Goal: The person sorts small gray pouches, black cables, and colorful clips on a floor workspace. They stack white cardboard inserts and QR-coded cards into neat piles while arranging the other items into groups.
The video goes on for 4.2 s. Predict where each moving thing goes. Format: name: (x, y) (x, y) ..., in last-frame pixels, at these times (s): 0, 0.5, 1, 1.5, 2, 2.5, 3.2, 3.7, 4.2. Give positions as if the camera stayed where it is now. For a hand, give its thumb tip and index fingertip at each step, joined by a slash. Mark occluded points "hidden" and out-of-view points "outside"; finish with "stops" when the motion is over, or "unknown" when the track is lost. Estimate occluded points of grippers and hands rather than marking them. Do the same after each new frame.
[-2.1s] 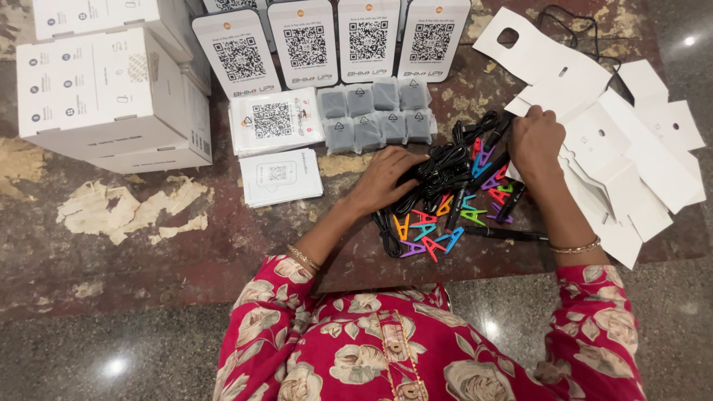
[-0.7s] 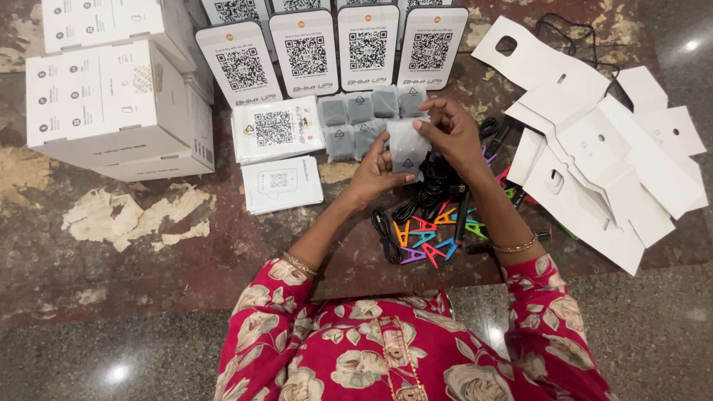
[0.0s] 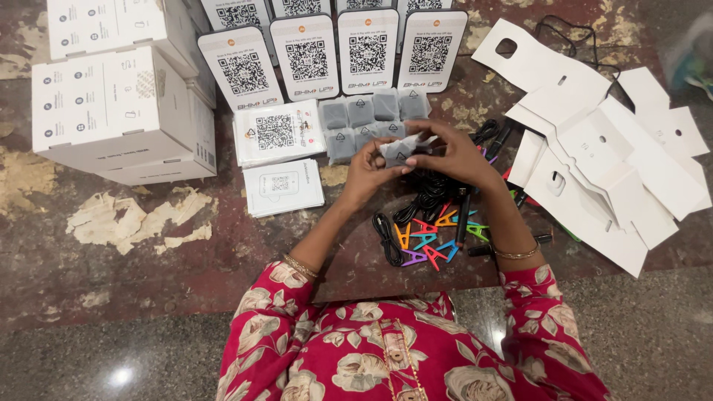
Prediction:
small gray pouch: (401, 149) (445, 104) (442, 104) stops
bunch of coiled black cables: (435, 192) (435, 192) (435, 192) (435, 192) (436, 177) (447, 174) (438, 185) (443, 179) (460, 165)
coiled black cable: hidden hidden hidden hidden hidden (430, 167) (425, 167) (393, 185) (392, 184)
black marker with purple band: hidden (459, 175) (459, 175) (459, 175) (450, 167) (495, 143) stops
left hand: (401, 171)/(396, 146) (402, 163)/(398, 134) (407, 171)/(405, 146) (411, 178)/(411, 157) (421, 192)/(421, 162) (425, 207)/(427, 168) (413, 200)/(429, 177) (385, 195)/(392, 188) (400, 223)/(401, 191)
right hand: (415, 160)/(411, 133) (451, 105)/(449, 106) (448, 106)/(456, 86) (436, 118)/(443, 96) (451, 186)/(447, 156) (498, 144)/(503, 121) (447, 177)/(438, 167) (458, 170)/(466, 156) (432, 189)/(442, 160)

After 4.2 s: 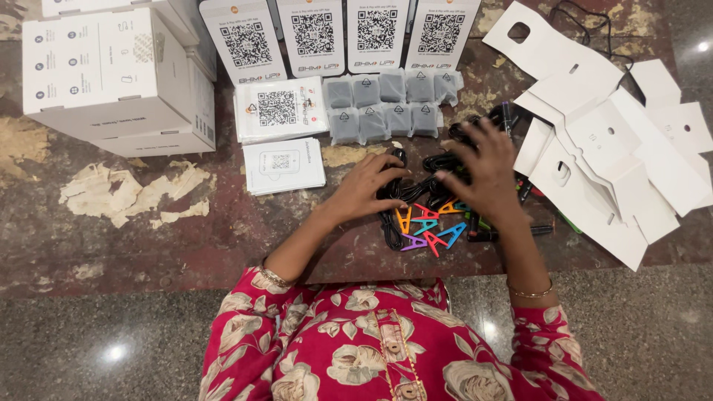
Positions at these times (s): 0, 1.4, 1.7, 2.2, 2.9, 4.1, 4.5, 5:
long white cardboard insert with cutout: (553, 59) (553, 59) (553, 59) (563, 44) outside outside stops
cross-shaped white cardboard insert: (602, 137) (602, 137) (602, 137) (602, 137) (602, 137) (603, 99) (588, 96) (546, 80)
left hand: (403, 208)/(405, 175) (442, 181)/(453, 165) (440, 180)/(451, 165) (438, 182)/(445, 172) (441, 172)/(449, 165) (485, 144)/(491, 118) (524, 140)/(525, 109) (507, 118)/(503, 106)
right hand: (438, 174)/(450, 145) (582, 97)/(588, 104) (606, 48)/(608, 19) (610, 59)/(617, 54) (607, 20)/(614, 10) (543, 133)/(562, 78) (531, 67)/(568, 37) (569, 72)/(620, 36)

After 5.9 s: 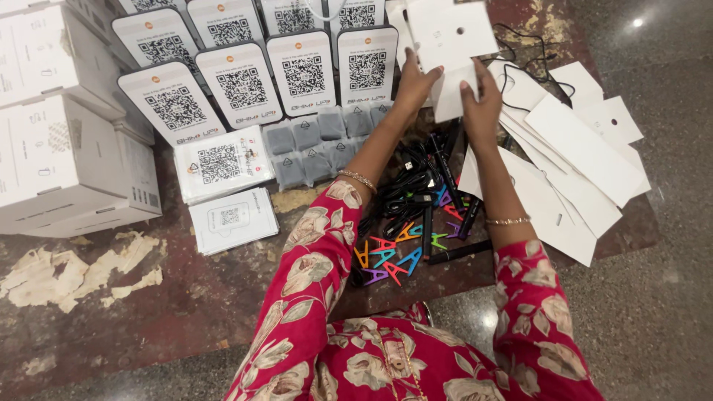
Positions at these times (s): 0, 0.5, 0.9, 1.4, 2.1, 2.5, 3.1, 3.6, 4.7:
cross-shaped white cardboard insert: (452, 47) (432, 62) (430, 55) (433, 39) stops
white cardboard insert with cutout and slot: (540, 206) (540, 206) (540, 206) (540, 206) (494, 152) (468, 142) (469, 115) (456, 127) (472, 66)
white cardboard insert with cutout and slot: hidden hidden hidden hidden (453, 136) (424, 128) (434, 144) (498, 170) (498, 170)
left hand: (442, 68)/(410, 47) (436, 94)/(404, 63) (430, 91)/(413, 68) (427, 137)/(429, 106) (432, 142)/(428, 115) (432, 146)/(427, 130) (419, 132)/(422, 120) (418, 146)/(423, 124) (450, 102)/(439, 72)
right hand: (461, 87)/(473, 63) (445, 93)/(452, 70) (442, 84)/(449, 63) (479, 156)/(488, 108) (481, 91)/(487, 70) (459, 65)/(463, 46) (486, 91)/(488, 75) (475, 100)/(482, 70) (497, 66)/(498, 46)

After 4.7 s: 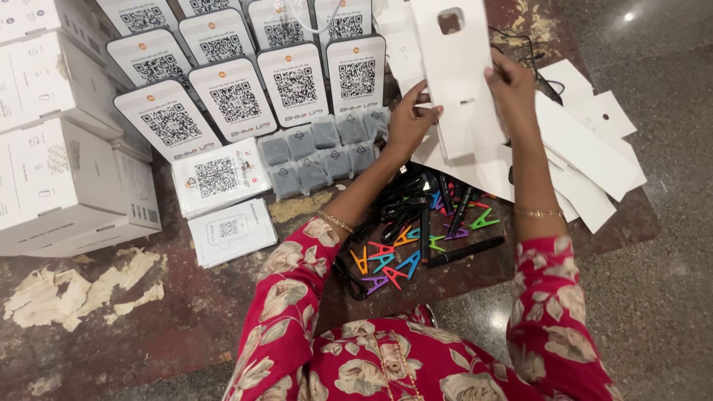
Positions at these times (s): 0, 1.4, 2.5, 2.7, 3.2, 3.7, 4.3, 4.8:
white cardboard insert with cutout and slot: (459, 72) (416, 43) (416, 43) (416, 43) (416, 43) (416, 43) (416, 43) hidden
white cardboard insert with cutout and slot: (474, 169) (474, 169) (489, 27) (513, 6) (465, 70) (449, 70) (451, 46) (418, 49)
left hand: (441, 108)/(429, 79) (416, 123)/(396, 83) (444, 112)/(433, 78) (440, 108)/(436, 82) (444, 119)/(438, 89) (438, 125)/(446, 103) (426, 116)/(426, 99) (424, 121)/(406, 88)
right hand: (484, 71)/(485, 52) (465, 96)/(462, 86) (505, 57)/(504, 39) (517, 40)/(526, 33) (483, 63)/(488, 62) (490, 74)/(495, 52) (470, 51)/(467, 38) (439, 42)/(445, 30)

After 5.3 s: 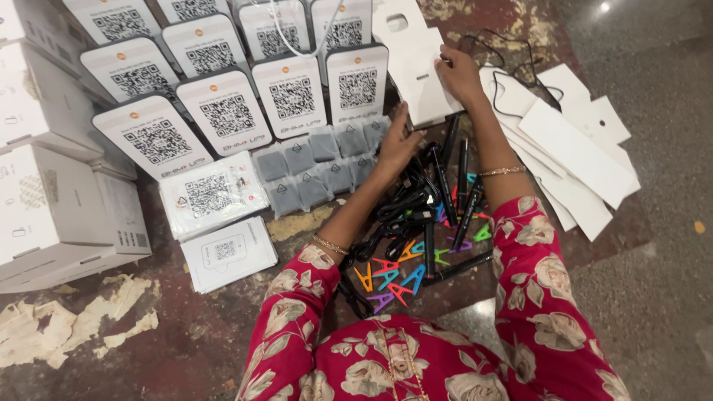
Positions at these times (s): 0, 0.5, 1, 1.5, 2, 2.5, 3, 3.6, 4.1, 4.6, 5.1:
plain white cardboard strip: (577, 154) (570, 149) (551, 161) (474, 162) (460, 198) (344, 198) (372, 251) (362, 255) (356, 253) (359, 249) (359, 236)
left hand: (423, 131)/(403, 101) (432, 160)/(437, 121) (429, 171)/(434, 144) (431, 171)/(426, 134) (398, 142)/(388, 110) (281, 163)/(254, 135) (230, 223)/(215, 183) (231, 238)/(222, 164) (232, 236)/(232, 164) (235, 237)/(234, 163) (226, 239)/(214, 156)
right hand: (436, 62)/(442, 49) (545, 154)/(578, 102) (511, 146)/(538, 107) (451, 130)/(467, 101) (442, 152)/(435, 127) (425, 167)/(416, 131) (433, 176)/(420, 164) (424, 184)/(411, 173) (419, 186)/(407, 172) (419, 185)/(407, 172) (424, 180)/(411, 165)

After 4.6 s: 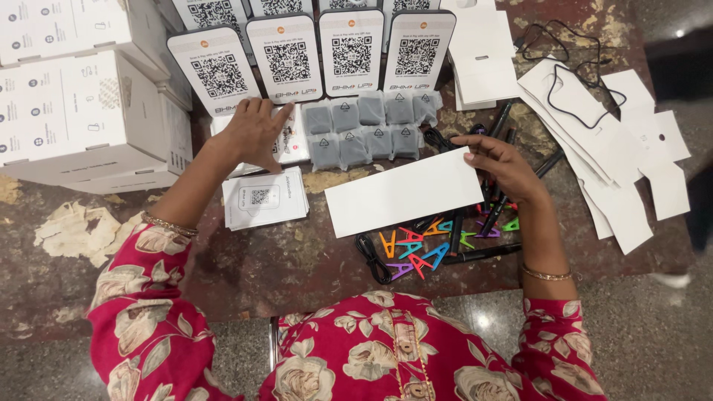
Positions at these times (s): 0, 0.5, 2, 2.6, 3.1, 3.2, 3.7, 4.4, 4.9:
small gray pouch: (427, 106) (427, 106) (427, 106) (423, 109) (442, 109) stops
group of gray pouches: (361, 129) (361, 129) (361, 129) (358, 136) (381, 133) (384, 134) (396, 130) stops
plain white cardboard strip: (404, 192) (405, 182) (310, 130) (305, 140) (311, 141) (311, 141) (307, 148) (321, 134) (326, 131)
stack of wrapped QR code cards: (262, 138) (262, 132) (254, 142) (248, 146) (252, 148) (252, 148) (255, 136) (260, 137) (269, 138)
left hand: (274, 174)/(288, 103) (268, 172)/(274, 89) (259, 182)/(278, 99) (255, 187)/(271, 108) (263, 188)/(274, 112) (261, 187)/(274, 111) (263, 175)/(275, 94) (274, 178)/(291, 97) (277, 177)/(300, 108)
right hand: (465, 157)/(454, 143) (471, 151)/(460, 136) (322, 125)/(312, 72) (308, 175)/(294, 91) (340, 167)/(327, 97) (345, 165)/(331, 100) (318, 174)/(300, 117) (337, 159)/(311, 104) (370, 174)/(343, 97)

